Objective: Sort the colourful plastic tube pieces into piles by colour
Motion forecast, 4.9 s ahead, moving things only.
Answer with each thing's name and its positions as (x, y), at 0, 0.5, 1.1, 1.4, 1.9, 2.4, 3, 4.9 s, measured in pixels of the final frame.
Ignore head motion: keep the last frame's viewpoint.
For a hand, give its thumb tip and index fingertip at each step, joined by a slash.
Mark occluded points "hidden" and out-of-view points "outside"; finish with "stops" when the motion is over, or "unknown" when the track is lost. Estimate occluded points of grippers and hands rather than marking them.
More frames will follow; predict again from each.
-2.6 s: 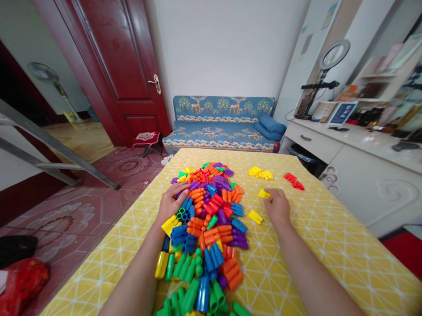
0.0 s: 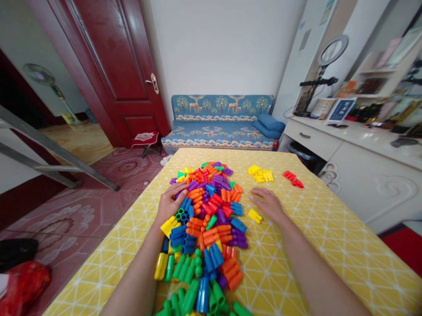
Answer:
yellow tube piece: (255, 216) (258, 199) (266, 185) (265, 188) (267, 183) stops
right hand: (250, 198)/(250, 195) (256, 203)/(257, 198) (266, 189)/(270, 184) (270, 191)/(269, 191) (259, 196)/(266, 190) (238, 199)/(234, 195) (217, 218)/(205, 201) unknown

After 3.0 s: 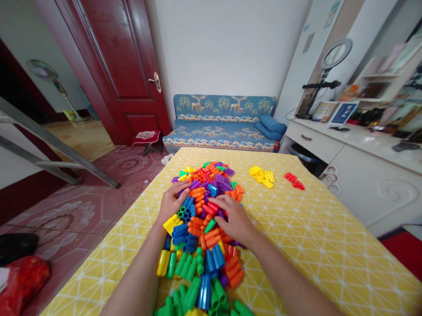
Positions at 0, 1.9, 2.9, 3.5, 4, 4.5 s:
red tube piece: (215, 204) hidden (294, 187) stops
red tube piece: (210, 210) hidden hidden (283, 188) (280, 180) (282, 179)

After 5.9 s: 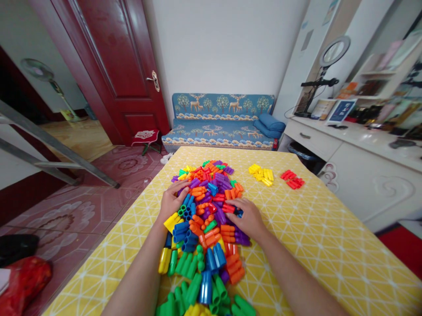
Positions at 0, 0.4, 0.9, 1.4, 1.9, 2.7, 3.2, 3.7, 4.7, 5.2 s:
red tube piece: (229, 208) (235, 201) (280, 188) hidden hidden hidden hidden hidden hidden hidden
orange tube piece: (238, 189) (238, 189) (238, 189) (238, 189) (238, 189) (238, 189) (230, 196) (229, 199) (228, 202) (254, 188)
right hand: (227, 213)/(225, 204) (239, 198)/(235, 197) (283, 189)/(285, 187) unknown

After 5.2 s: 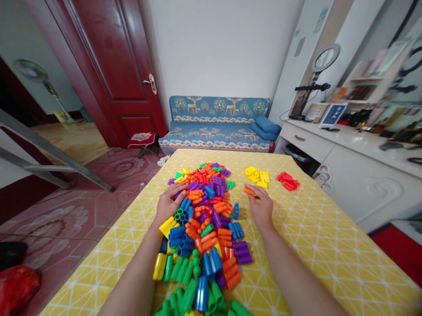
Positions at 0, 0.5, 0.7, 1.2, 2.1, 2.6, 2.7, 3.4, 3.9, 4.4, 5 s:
orange tube piece: (250, 190) (256, 198) (261, 199) (264, 197) (268, 204) stops
orange tube piece: (221, 207) (221, 207) (221, 207) (221, 207) (217, 207) (223, 206) (230, 196) (263, 196) (260, 199) stops
right hand: (251, 194)/(245, 186) (257, 202)/(250, 193) (263, 202)/(255, 194) (255, 194)/(253, 187) (222, 212)/(214, 204) (224, 206)/(218, 200) (231, 198)/(227, 192) (261, 198)/(257, 191) (255, 198)/(253, 196) (252, 198)/(250, 193) (228, 210)/(224, 201)

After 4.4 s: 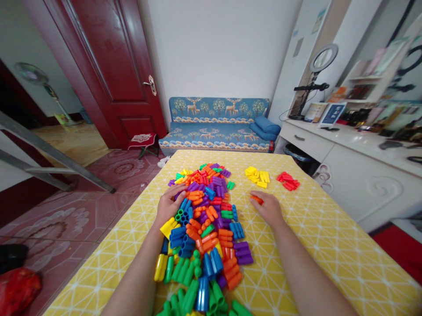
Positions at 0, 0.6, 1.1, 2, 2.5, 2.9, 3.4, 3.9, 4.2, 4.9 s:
red tube piece: (226, 205) (226, 205) (225, 206) (298, 194) (299, 192) (301, 190) (303, 187) stops
red tube piece: hidden hidden hidden (216, 201) (216, 201) (216, 201) (216, 201) (217, 201) (218, 202) (223, 195)
right hand: (252, 199)/(250, 194) (228, 211)/(225, 201) (226, 208)/(222, 205) (299, 193)/(303, 198) unknown

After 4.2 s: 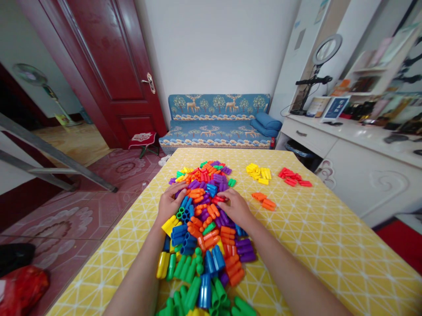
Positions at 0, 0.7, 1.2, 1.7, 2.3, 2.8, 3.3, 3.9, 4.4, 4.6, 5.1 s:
red tube piece: (219, 199) (224, 193) (284, 190) (288, 189) (294, 187) stops
orange tube piece: (213, 212) (213, 212) (213, 212) (213, 212) (213, 212) (213, 212) (213, 212) (213, 208) (267, 190) (265, 194) hidden
right hand: (218, 202)/(216, 197) (230, 189)/(226, 188) (284, 192)/(283, 187) (278, 192)/(283, 185) (275, 188)/(272, 185) (221, 208)/(217, 201) (220, 208)/(215, 202) (214, 211)/(207, 198) (269, 189)/(267, 187) (267, 191)/(266, 191) (247, 197)/(247, 193)

